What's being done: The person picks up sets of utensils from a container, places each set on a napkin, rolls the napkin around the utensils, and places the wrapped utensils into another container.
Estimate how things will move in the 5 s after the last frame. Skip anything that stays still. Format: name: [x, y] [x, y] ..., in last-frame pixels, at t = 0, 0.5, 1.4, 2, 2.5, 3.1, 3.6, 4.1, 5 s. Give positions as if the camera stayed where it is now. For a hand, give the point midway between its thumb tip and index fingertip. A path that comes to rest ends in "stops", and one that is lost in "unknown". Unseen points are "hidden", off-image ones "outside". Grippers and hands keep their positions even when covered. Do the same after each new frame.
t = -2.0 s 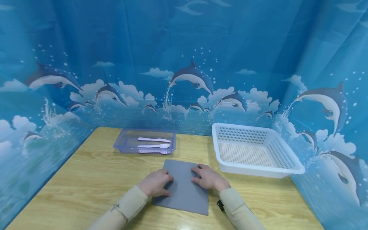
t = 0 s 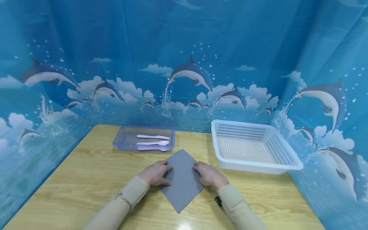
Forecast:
white plastic fork: [153, 148] [153, 148] [153, 148] [153, 148] [153, 148] [163, 149] [163, 149] [163, 148] [158, 134]
left hand: [172, 176] [172, 175] [170, 174] [165, 156] [161, 144] [159, 144] [160, 144] [163, 143] [165, 133]
right hand: [194, 174] [187, 172] [186, 172] [186, 171] [186, 167] stops

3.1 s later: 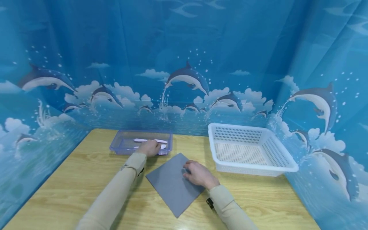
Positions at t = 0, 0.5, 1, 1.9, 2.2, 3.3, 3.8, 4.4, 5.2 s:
white plastic fork: [160, 152] [160, 152] [160, 151] [155, 138] [160, 140] [177, 152] [180, 156] [178, 160] [178, 161]
left hand: [157, 148] [157, 148] [160, 146] [163, 137] [167, 138] [180, 154] [180, 165] [180, 173] [179, 174]

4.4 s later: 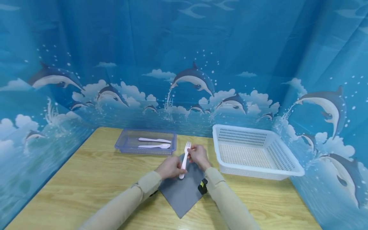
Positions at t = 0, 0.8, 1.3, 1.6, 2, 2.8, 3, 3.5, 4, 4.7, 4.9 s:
left hand: [183, 174] [182, 175] [184, 175] [183, 175] [182, 174] [184, 174] [182, 170] [168, 160] [152, 148] [148, 146] [146, 148]
right hand: [187, 150] [185, 153] [185, 156] [185, 157] [185, 157] [186, 155] [187, 153] [180, 145] [165, 141] [153, 145] [152, 144]

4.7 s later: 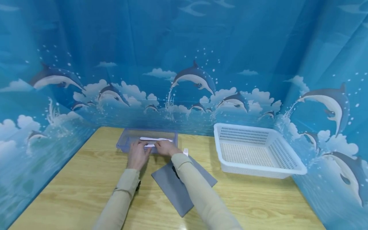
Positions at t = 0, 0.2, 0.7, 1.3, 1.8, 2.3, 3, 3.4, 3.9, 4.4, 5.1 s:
white plastic spoon: [151, 146] [151, 146] [150, 145] [151, 146] [153, 146] [158, 138] [168, 141] [174, 144] [185, 149] [191, 158] [191, 164]
left hand: [149, 146] [147, 147] [147, 148] [147, 148] [147, 148] [148, 148] [148, 149] [152, 147] [166, 156] [173, 165] [173, 174]
right hand: [154, 145] [153, 143] [153, 145] [152, 145] [158, 144] [162, 140] [168, 139] [171, 141] [181, 145] [189, 153] [188, 160]

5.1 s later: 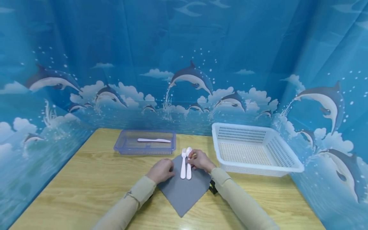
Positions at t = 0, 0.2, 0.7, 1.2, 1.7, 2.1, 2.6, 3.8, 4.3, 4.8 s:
left hand: [172, 175] [172, 175] [172, 176] [172, 176] [171, 172] [167, 164] [160, 157] [144, 148] stops
right hand: [187, 160] [187, 161] [187, 162] [187, 162] [187, 160] [183, 156] [176, 149] [159, 146] [159, 147] [154, 144]

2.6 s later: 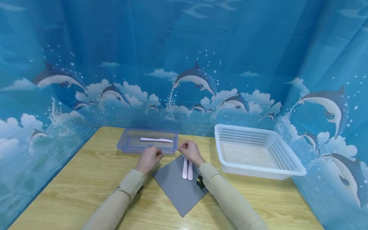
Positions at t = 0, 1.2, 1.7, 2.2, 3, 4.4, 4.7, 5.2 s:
white plastic knife: [156, 139] [156, 139] [157, 140] [156, 140] [155, 141] [166, 133] [175, 133] [181, 135]
left hand: [162, 156] [147, 147] [148, 149] [148, 149] [149, 150] [146, 146] [152, 146] [164, 153]
right hand: [179, 149] [162, 146] [161, 147] [156, 144] [157, 146] [175, 126] [183, 121] [187, 122]

